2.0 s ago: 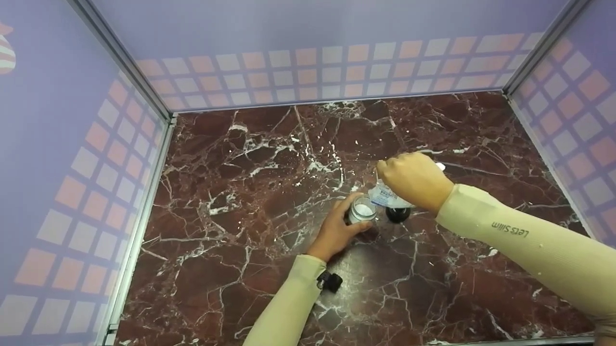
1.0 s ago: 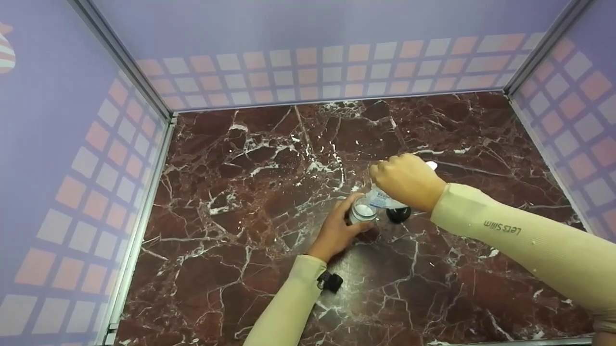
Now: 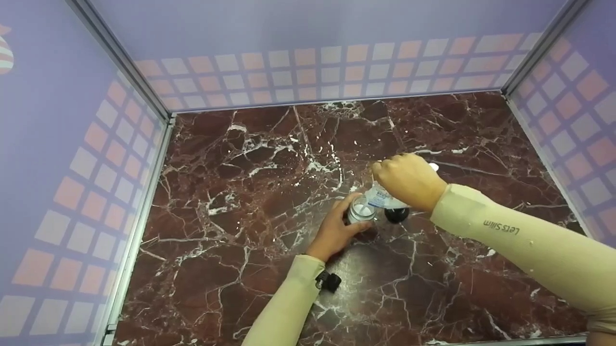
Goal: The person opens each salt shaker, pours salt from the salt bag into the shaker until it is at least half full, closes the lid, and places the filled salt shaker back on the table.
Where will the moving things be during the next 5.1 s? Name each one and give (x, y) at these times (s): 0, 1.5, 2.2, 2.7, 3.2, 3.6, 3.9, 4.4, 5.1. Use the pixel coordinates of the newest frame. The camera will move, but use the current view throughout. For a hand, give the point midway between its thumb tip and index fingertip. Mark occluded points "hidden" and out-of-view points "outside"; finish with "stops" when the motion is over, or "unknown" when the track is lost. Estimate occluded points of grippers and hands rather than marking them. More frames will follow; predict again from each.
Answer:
white and blue salt bag: (387, 197) (436, 186) (447, 187) (443, 194) (438, 196) stops
black salt shaker lid: (396, 214) (396, 214) (396, 214) (396, 214) (396, 214) (396, 214) (396, 214) (404, 193) (393, 218)
right hand: (381, 169) (459, 171) (465, 179) (458, 189) (454, 198) (447, 204) (406, 224) (391, 190) (383, 209)

